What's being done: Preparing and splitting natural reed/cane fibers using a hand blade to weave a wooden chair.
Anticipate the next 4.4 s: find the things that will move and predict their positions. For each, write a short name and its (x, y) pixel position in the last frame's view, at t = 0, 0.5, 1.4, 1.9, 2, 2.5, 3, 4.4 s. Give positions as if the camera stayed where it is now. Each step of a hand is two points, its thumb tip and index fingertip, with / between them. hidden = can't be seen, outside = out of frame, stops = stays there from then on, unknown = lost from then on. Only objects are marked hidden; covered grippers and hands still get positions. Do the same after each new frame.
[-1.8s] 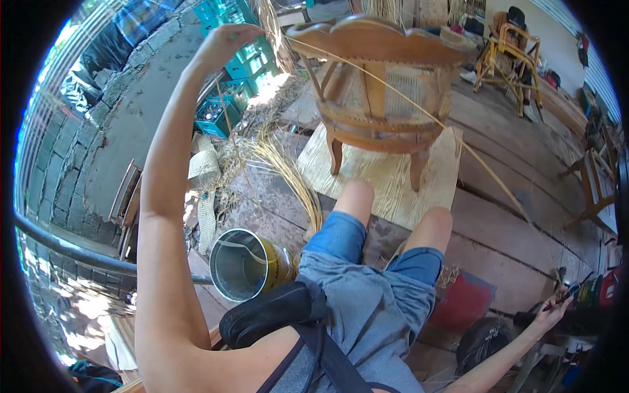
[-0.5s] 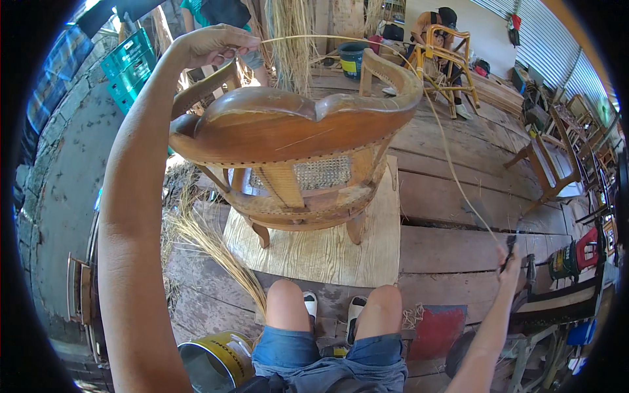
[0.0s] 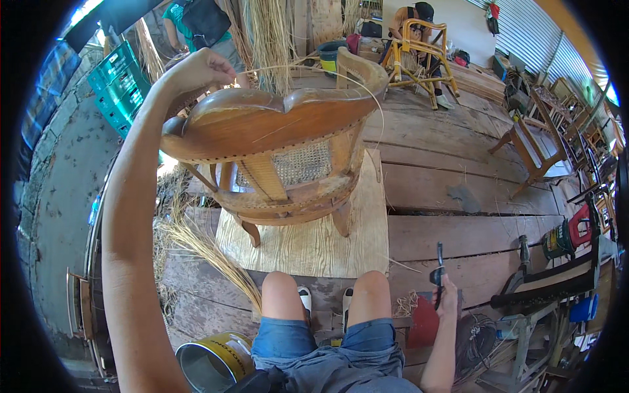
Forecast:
black metal spokeshave: (438, 276) (397, 300) (331, 322) (335, 332) (338, 335) (344, 320) (341, 328) (344, 317)
long thin cane strip: (354, 81) (354, 84) (358, 198) stops
left hand: (228, 82)/(231, 78) (229, 62)/(233, 53) (325, 311)/(336, 313) (324, 304)/(332, 312) (305, 290)/(314, 297) (336, 311)/(352, 305) (343, 313)/(348, 312) (343, 309)/(352, 309)
right hand: (447, 276)/(438, 281) (410, 304)/(409, 303) (368, 326)/(367, 320) (348, 341)/(345, 338) (353, 340)/(350, 342) (362, 326)/(362, 326) (372, 310)/(367, 311) (352, 318)/(344, 327)

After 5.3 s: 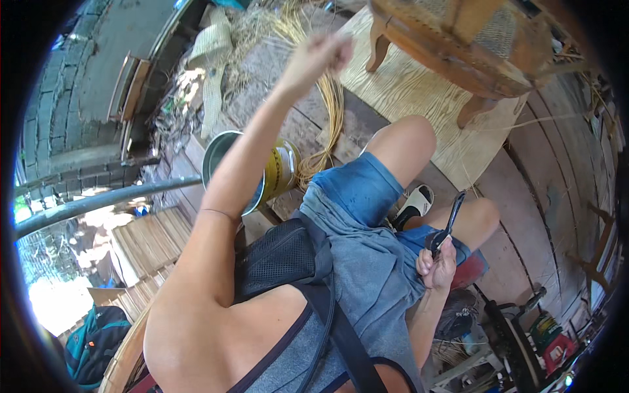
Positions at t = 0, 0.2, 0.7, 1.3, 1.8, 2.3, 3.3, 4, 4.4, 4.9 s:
black metal spokeshave: (441, 239) (441, 241) (432, 204) (351, 118) (348, 169) hidden hidden outside outside (485, 342)
bundle of cane strips: (329, 88) (329, 88) (309, 87) (291, 82) (305, 79) (316, 81) (347, 100) stops
long thin cane strip: hidden hidden hidden hidden (316, 159) (363, 206) (465, 318) (476, 247) (485, 380) (481, 329)
left hand: (346, 41)/(346, 56) (316, 144)/(306, 144) (331, 155)/(327, 160) (319, 124)/(328, 128) (322, 130)/(324, 132) (339, 134)/(339, 139) (342, 332)/(353, 327) (502, 391)/(507, 382) unknown
right hand: (453, 243)/(434, 246) (453, 238)/(430, 235) (447, 198)/(421, 199) (354, 106)/(347, 117) (360, 164)/(347, 172) unknown

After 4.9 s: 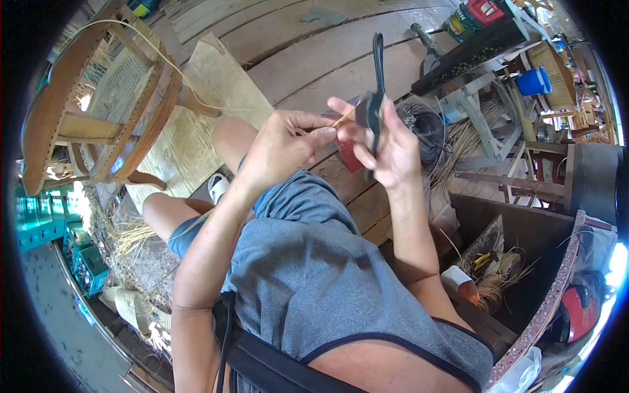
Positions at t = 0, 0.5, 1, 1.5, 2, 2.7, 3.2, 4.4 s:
black metal spokeshave: (372, 108) (387, 23) (392, 8) (361, 42) (505, 29) (410, 27) (355, 108) (427, 14)
long thin cane strip: (342, 119) (289, 101) (272, 99) (291, 152) (265, 56) (262, 95) (273, 54) (340, 49)
left hand: (329, 128)/(332, 123) (217, 176)/(222, 181) (197, 188)/(202, 194) (258, 57)/(248, 8) (87, 183)/(85, 167) (168, 178)/(172, 169) (229, 158)/(234, 153) (295, 97)/(301, 82)
right hand: (400, 95)/(366, 96) (400, 11)/(380, 19) outside/(384, 1) (389, 17)/(362, 40) (504, 15)/(501, 17) (425, 16)/(409, 20) (367, 88)/(346, 97) (441, 7)/(416, 7)

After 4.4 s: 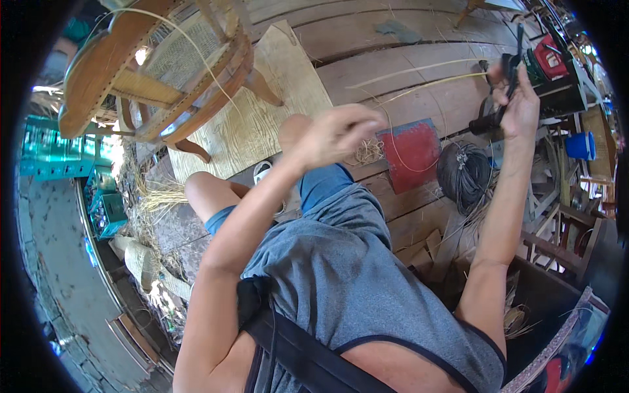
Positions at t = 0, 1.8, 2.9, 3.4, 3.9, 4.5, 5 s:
black metal spokeshave: (509, 71) (347, 169) (343, 163) (356, 139) (335, 146) (372, 124) (335, 139)
long thin cane strip: (428, 84) (369, 155) (348, 173) (328, 191) (341, 162) (337, 172) (325, 168)
left hand: (378, 121)/(384, 107) (352, 173)/(344, 169) (331, 190)/(327, 193) (279, 248)/(280, 249) (335, 168)/(330, 167) (289, 222)/(286, 225) (313, 181)/(299, 161)
right hand: (523, 69)/(501, 61) (360, 165)/(363, 172) (356, 159)/(349, 174) (379, 128)/(366, 142) (352, 144)/(343, 160) (385, 119)/(369, 134) (356, 138)/(344, 150)

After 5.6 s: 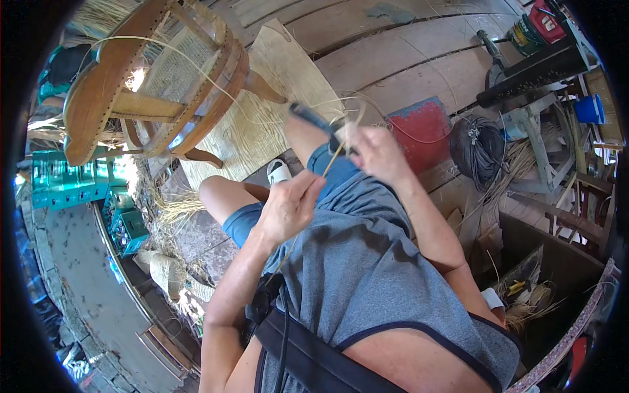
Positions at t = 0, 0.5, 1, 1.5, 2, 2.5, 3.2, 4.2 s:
black metal spokeshave: (334, 136) (368, 95) (320, 157) (390, 92) (344, 140) (388, 102) (333, 157) (338, 132)
long thin cane strip: (331, 164) (313, 177) (328, 170) (329, 181) (352, 154) (342, 173) (336, 167) (342, 147)
left hand: (321, 185)/(318, 188) (259, 257)/(253, 251) (324, 177)/(319, 183) (266, 267)/(262, 264) (347, 153)/(348, 164) (293, 235)/(293, 234) (333, 170)/(322, 184) (339, 145)/(334, 160)
right hand: (349, 131)/(342, 148) (379, 91)/(368, 106) (334, 149)/(335, 164) (405, 83)/(390, 98) (354, 129)/(359, 149) (399, 89)/(386, 107) (341, 150)/(343, 161) (351, 130)/(353, 140)

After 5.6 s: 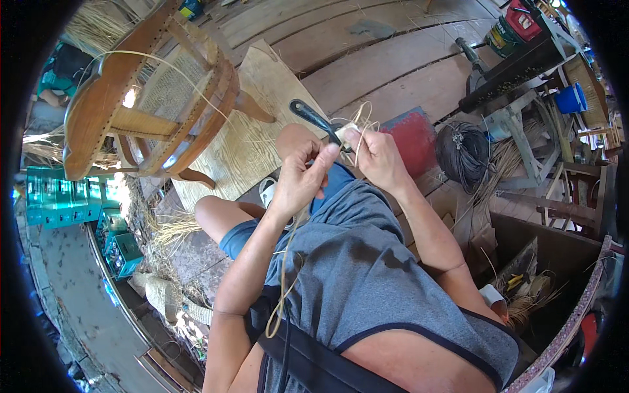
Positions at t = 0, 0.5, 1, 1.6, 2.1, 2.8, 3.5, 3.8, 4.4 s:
black metal spokeshave: (336, 136) (331, 144) (387, 55) (334, 119) (374, 70) (412, 162) (424, 207) (400, 149) (435, 243)
long thin cane strip: (298, 218) (326, 171) (325, 194) (286, 235) (306, 198) (289, 220) (280, 202) (264, 206) (338, 249)
left hand: (333, 148)/(330, 167) (333, 165)/(324, 177) (285, 268)/(284, 274) (334, 141)/(330, 159) (294, 215)/(291, 223) (333, 96)/(334, 93) (350, 13)/(350, 19) (385, 123)/(386, 125) (355, 63)/(352, 62)
right hand: (348, 132)/(358, 148) (342, 136)/(348, 148) (386, 58)/(378, 67) (348, 115)/(344, 117) (388, 66)/(382, 85) (352, 117)/(352, 114) (428, 199)/(425, 210) (412, 154)/(404, 169) (437, 225)/(432, 233)

